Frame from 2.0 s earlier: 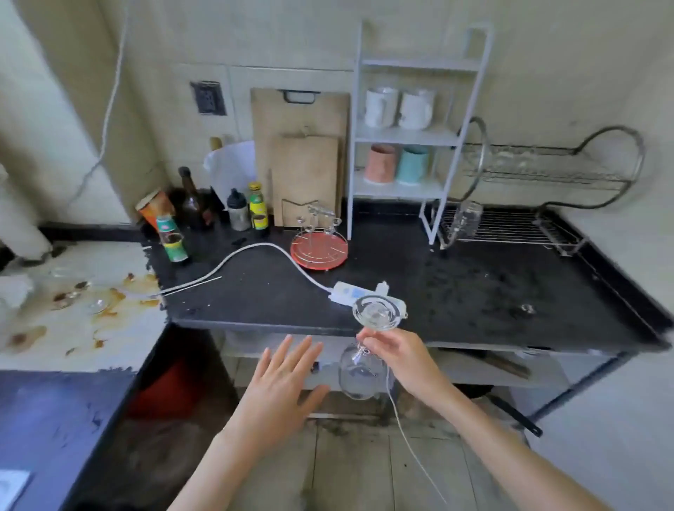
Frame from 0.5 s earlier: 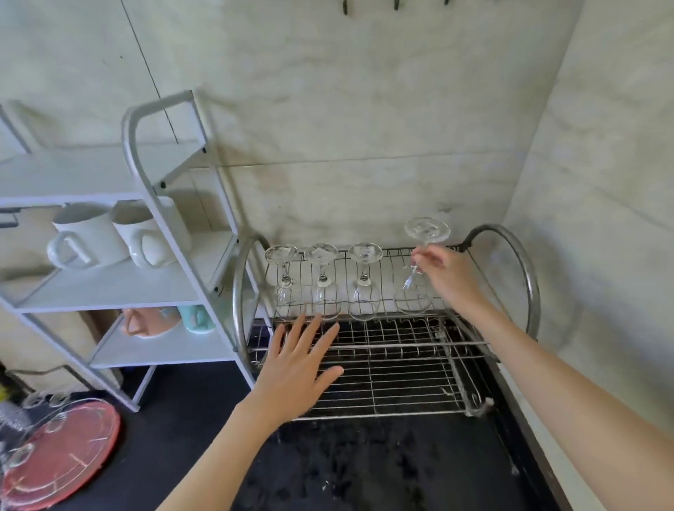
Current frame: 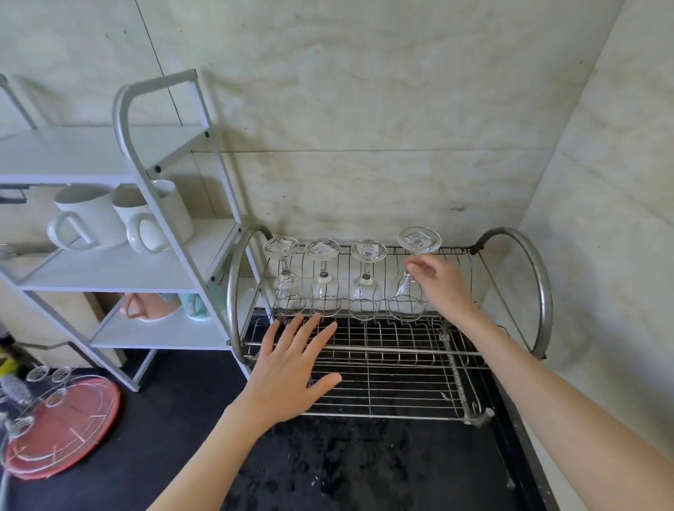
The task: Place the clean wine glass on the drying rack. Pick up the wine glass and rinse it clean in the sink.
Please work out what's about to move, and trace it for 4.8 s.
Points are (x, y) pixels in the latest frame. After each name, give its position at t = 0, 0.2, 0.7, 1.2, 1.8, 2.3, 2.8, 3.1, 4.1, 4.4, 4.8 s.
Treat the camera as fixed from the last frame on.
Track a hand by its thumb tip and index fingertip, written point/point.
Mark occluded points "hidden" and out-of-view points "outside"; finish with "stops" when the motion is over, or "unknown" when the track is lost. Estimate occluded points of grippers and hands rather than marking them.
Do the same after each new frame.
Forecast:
left hand: (337, 366)/(322, 333) (339, 368)/(324, 332) (339, 371)/(333, 313) outside unknown
right hand: (409, 265)/(402, 261) (409, 266)/(403, 262) (397, 328)/(414, 285) outside unknown

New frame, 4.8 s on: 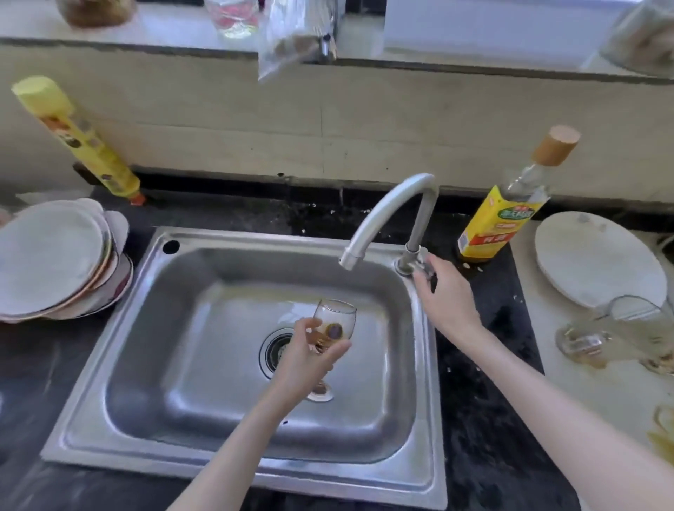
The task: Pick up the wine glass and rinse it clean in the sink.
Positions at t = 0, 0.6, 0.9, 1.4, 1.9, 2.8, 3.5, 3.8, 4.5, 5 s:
small wine glass: (331, 337) (329, 351) (335, 352) (331, 362) (329, 376) (331, 350) (339, 349) (339, 347) (341, 338) (339, 361)
metal faucet handle: (423, 264) (415, 279) (418, 273) stops
left hand: (348, 341)/(326, 323) (345, 345)/(324, 326) (352, 347)/(329, 329) (348, 358)/(325, 336) (329, 351)/(340, 370) (334, 317)/(330, 328) (343, 313)/(340, 325) (320, 304)/(344, 323) (340, 342)/(329, 308) (320, 341)/(332, 350)
right hand: (416, 270)/(421, 254) (408, 290)/(410, 272) (400, 304)/(404, 285) (385, 313)/(385, 297) (343, 358)/(338, 373) (332, 317)/(309, 353) (343, 313)/(343, 354) (341, 313)/(310, 344) (358, 315)/(319, 334) (339, 347)/(327, 367)

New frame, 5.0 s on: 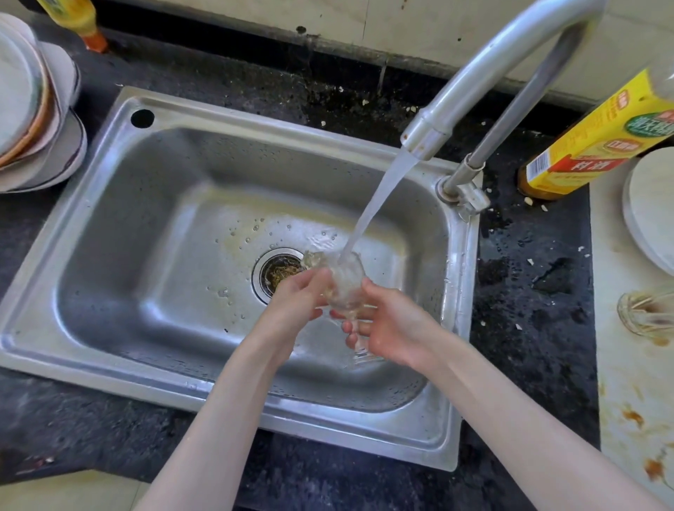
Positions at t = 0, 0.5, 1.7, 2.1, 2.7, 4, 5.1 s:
small wine glass: (347, 293) (355, 275) (345, 269) (355, 268) (362, 267) (363, 270) (353, 274)
left hand: (331, 268)/(345, 280) (345, 260)/(333, 235) (328, 281)/(332, 262) (346, 295)/(361, 291) (348, 294)/(358, 291) (353, 296)/(358, 293) (343, 310)/(361, 313)
right hand: (354, 278)/(336, 300) (367, 243)/(333, 271) (361, 231)/(352, 254) (367, 216)/(336, 264) (364, 217)/(349, 275) (361, 217)/(336, 262) (359, 234)/(353, 287)

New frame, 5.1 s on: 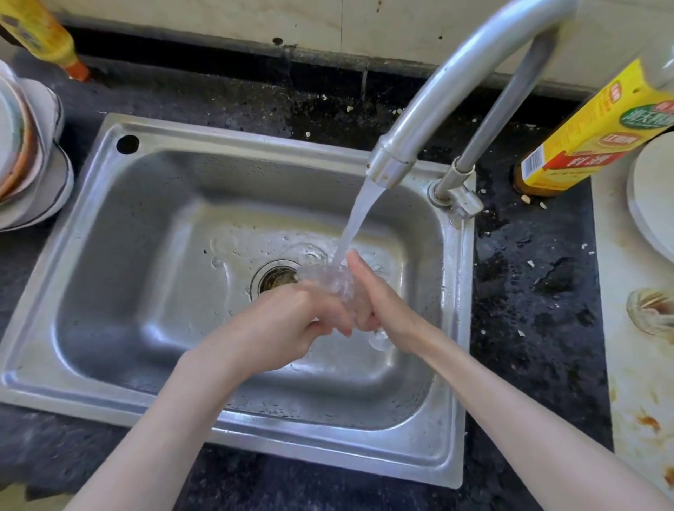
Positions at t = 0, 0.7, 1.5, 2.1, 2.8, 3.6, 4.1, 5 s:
small wine glass: (342, 293) (330, 278) (349, 301) (345, 291) (322, 283) (332, 279) (346, 273) (362, 251)
left hand: (335, 329)/(353, 332) (329, 304)/(317, 302) (338, 326)/(331, 321) (330, 258)/(323, 267) (283, 260)/(296, 271) (343, 285)/(317, 240) (382, 300)/(342, 236) (395, 278)/(360, 196)
right hand: (346, 250)/(340, 308) (320, 273)/(322, 275) (351, 242)/(324, 313) (359, 256)/(304, 305) (326, 272)/(311, 280) (336, 307)/(329, 294) (432, 232)/(466, 193) (491, 186)/(486, 185)

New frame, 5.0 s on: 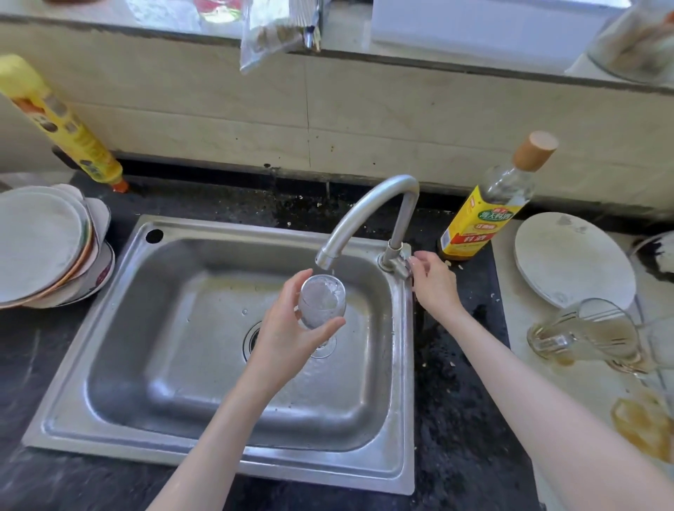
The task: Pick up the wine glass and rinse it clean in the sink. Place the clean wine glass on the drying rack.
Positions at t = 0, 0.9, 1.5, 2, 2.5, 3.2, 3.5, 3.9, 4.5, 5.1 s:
small wine glass: (321, 306) (331, 330) (346, 329) outside hidden hidden hidden hidden hidden hidden
left hand: (343, 322)/(318, 271) (338, 351)/(315, 317) (299, 371)/(302, 313) outside unknown
right hand: (413, 257)/(413, 256) (357, 307)/(351, 310) (336, 333)/(339, 344) outside unknown

